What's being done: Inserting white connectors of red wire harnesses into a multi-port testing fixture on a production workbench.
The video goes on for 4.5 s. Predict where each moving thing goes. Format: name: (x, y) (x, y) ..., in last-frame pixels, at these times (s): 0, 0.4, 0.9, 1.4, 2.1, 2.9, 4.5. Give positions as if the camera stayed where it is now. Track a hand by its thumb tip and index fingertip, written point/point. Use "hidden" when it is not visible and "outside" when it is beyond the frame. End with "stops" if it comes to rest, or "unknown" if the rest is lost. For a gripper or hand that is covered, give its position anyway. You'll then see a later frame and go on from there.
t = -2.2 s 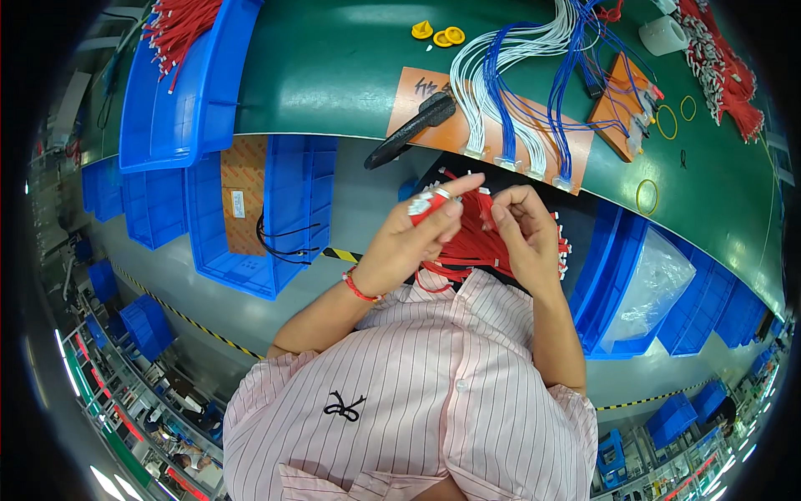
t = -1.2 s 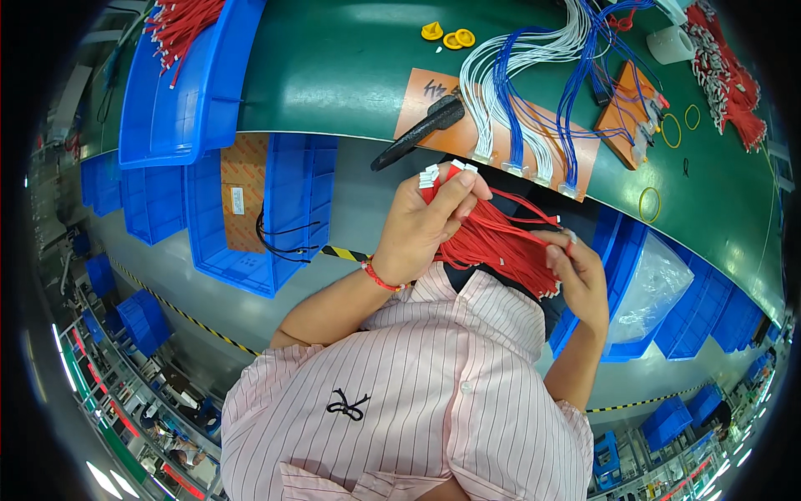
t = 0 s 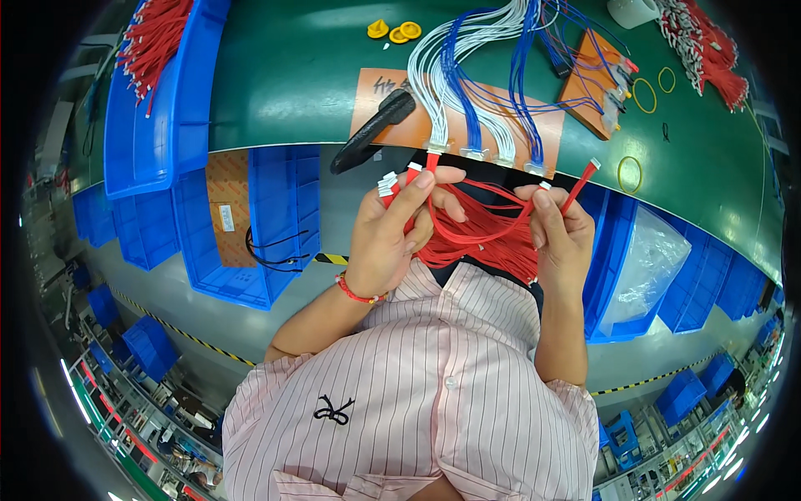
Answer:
bunch of red wire harnesses: (398, 200) (395, 202) (395, 200) (398, 196) (403, 185) (410, 180) (413, 180)
left hand: (421, 174)/(457, 176) (419, 176)/(455, 175) (418, 177)/(454, 177) (422, 173)/(460, 174) (427, 163)/(458, 181) (435, 157)/(465, 168) (440, 160)/(461, 175)

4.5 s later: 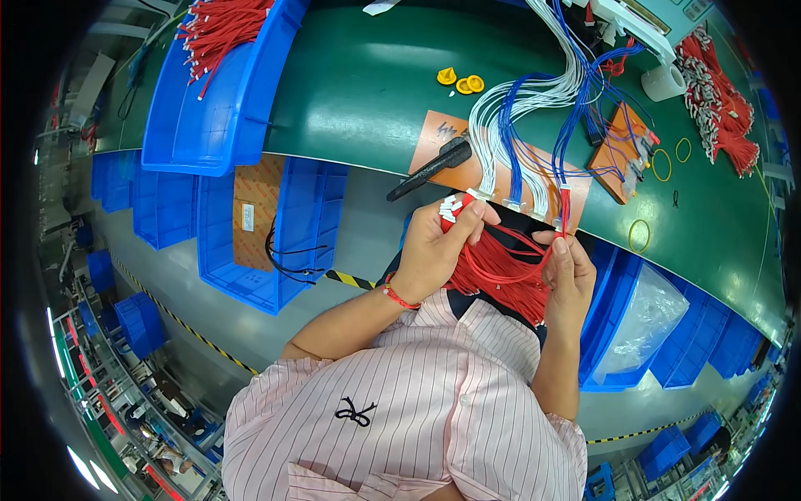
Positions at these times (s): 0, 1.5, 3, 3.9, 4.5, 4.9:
bunch of red wire harnesses: (453, 218) (446, 212) (445, 209) (446, 221) (442, 250) (436, 228)
red wire harness with white connectors: hidden hidden hidden hidden (487, 277) (506, 284)
left hand: (480, 204)/(495, 220) (471, 195)/(493, 212) (466, 192)/(488, 204) (472, 199)/(484, 225) (469, 242)/(493, 252) (460, 216)/(481, 232)

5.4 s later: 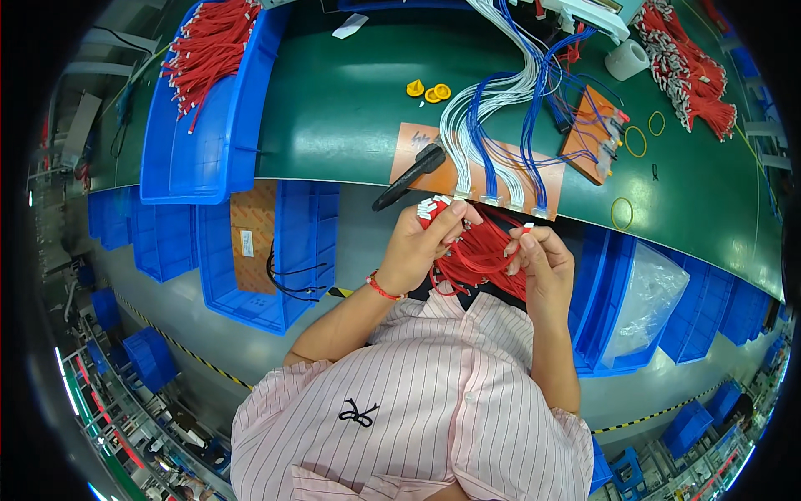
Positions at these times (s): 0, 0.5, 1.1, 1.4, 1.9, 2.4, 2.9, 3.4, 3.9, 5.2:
bunch of red wire harnesses: (433, 218) (427, 213) (418, 251) (413, 252) (427, 230) (430, 227) (422, 243) (439, 242) (432, 224) (422, 220)
red wire harness with white connectors: (481, 261) (486, 272) (487, 277) (488, 278) (488, 276) (492, 276) hidden hidden hidden hidden
red wire harness with white connectors: hidden hidden hidden hidden hidden hidden hidden (478, 270) (502, 262) (486, 281)
left hand: (460, 204)/(475, 223) (452, 198)/(476, 213) (428, 216)/(462, 223) (422, 218)/(455, 225) (444, 198)/(476, 213) (450, 200)/(470, 231) (444, 232)/(464, 247) (465, 226)/(486, 226) (457, 205)/(474, 229) (441, 194)/(472, 215)
right hand: (527, 235)/(513, 235) (536, 226)/(521, 230) (541, 227)/(525, 233) (542, 227)/(526, 232) (546, 225)/(523, 221) (542, 232)/(512, 244) (507, 223)/(516, 221) (482, 277)/(488, 280) (555, 267)/(548, 262) (545, 222)/(512, 221)

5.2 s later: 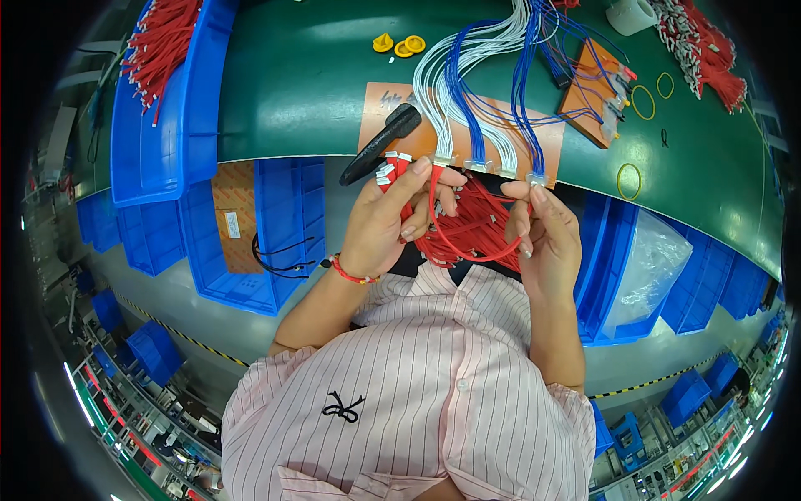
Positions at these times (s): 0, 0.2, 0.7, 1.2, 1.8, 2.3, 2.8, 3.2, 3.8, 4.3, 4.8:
bunch of red wire harnesses: (399, 192) (399, 213) (412, 188) (402, 232) (423, 225) (424, 218) (410, 190) (406, 186) (403, 203) (408, 201) (414, 203)
red wire harness with white connectors: (477, 258) (476, 249) (482, 247) (450, 253) hidden hidden hidden hidden hidden hidden hidden
red wire harness with white connectors: hidden hidden hidden hidden (479, 235) (486, 237) (501, 227) (488, 248) (477, 252) stops
left hand: (420, 161)/(457, 183) (409, 169)/(452, 187) (433, 159)/(463, 192) (428, 215)/(445, 233) (456, 207)/(473, 188) (456, 205)/(482, 214) (440, 175)/(465, 190) (437, 168)/(461, 191) (421, 169)/(459, 177) (424, 167)/(460, 180) (431, 163)/(466, 184)
right hand: (543, 189)/(505, 188) (544, 188)/(507, 186) (543, 187)/(504, 194) (492, 203)/(497, 190) (476, 239)/(489, 233) (494, 247)/(487, 238) (561, 234)/(554, 228) (558, 220)/(529, 218) (535, 194)/(508, 210) (545, 186)/(504, 188) (538, 196)/(507, 194)

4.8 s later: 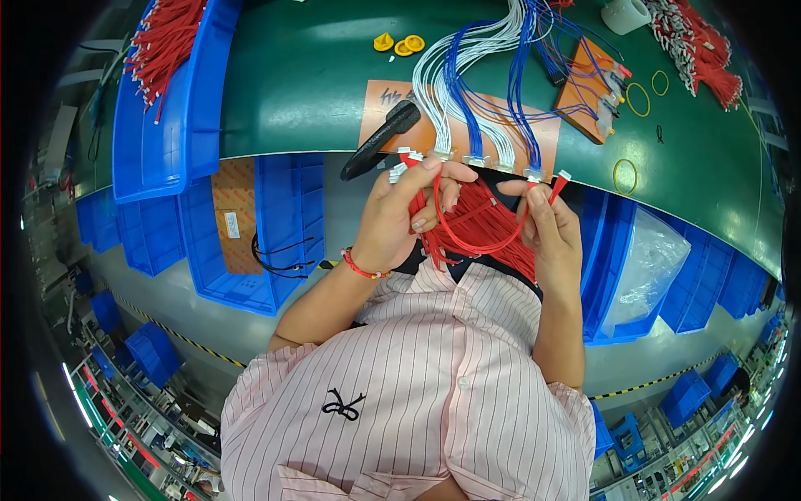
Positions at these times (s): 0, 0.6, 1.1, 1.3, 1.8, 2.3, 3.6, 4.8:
bunch of red wire harnesses: (414, 198) (432, 222) (403, 190) (404, 189) (403, 196) (403, 200) (407, 186) (408, 218)
red wire harness with white connectors: hidden (490, 234) (497, 235) (481, 245) (478, 236) (481, 251) (476, 237) (475, 252)
left hand: (432, 159)/(466, 180) (468, 212)/(487, 217) (434, 168)/(450, 180) (436, 166)/(451, 175) (422, 166)/(457, 170) (421, 168)/(457, 178) (435, 165)/(459, 189) (419, 168)/(461, 181)
right hand: (536, 192)/(505, 190) (483, 240)/(474, 225) (566, 231)/(552, 228) (544, 220)/(520, 217) (529, 192)/(509, 191) (544, 187)/(510, 186) (533, 192)/(502, 195) (545, 185)/(505, 186)

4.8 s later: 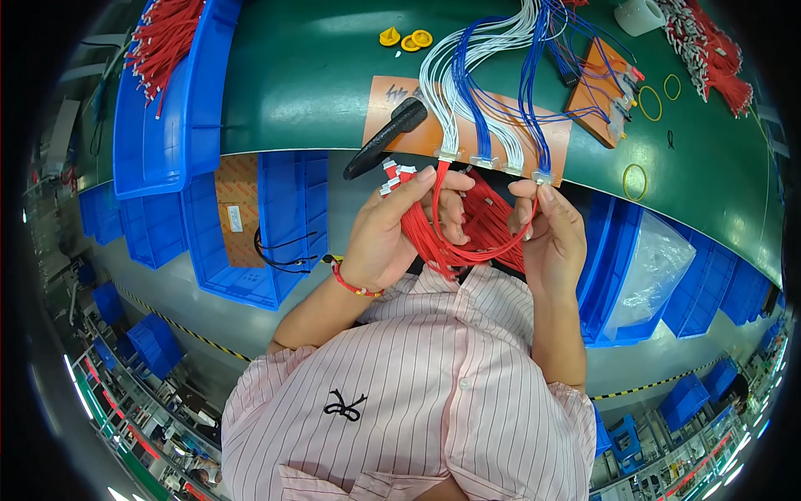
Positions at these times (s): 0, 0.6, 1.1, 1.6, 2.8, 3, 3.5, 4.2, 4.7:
bunch of red wire harnesses: (413, 219) (420, 208) (432, 239) (441, 229) (411, 188) (407, 181) (405, 211) (405, 205) (416, 199)
red wire harness with white connectors: (481, 256) (486, 244) (495, 237) hidden hidden hidden hidden hidden hidden
red wire harness with white connectors: hidden hidden hidden (491, 227) (483, 227) (484, 238) (486, 255) stops
left hand: (425, 168)/(468, 182) (436, 156)/(474, 176) (448, 198)/(460, 238) (466, 210)/(489, 211) (445, 165)/(460, 185) (439, 159)/(465, 176) (425, 171)/(463, 172) (425, 165)/(463, 172) (444, 157)/(473, 180)
right hand: (554, 188)/(513, 187) (495, 191)/(500, 182) (506, 195)/(503, 196) (497, 232)/(494, 223) (550, 200)/(522, 195) (545, 196)/(523, 193) (545, 194)/(522, 198) (553, 190)/(525, 186) (547, 196)/(513, 195)

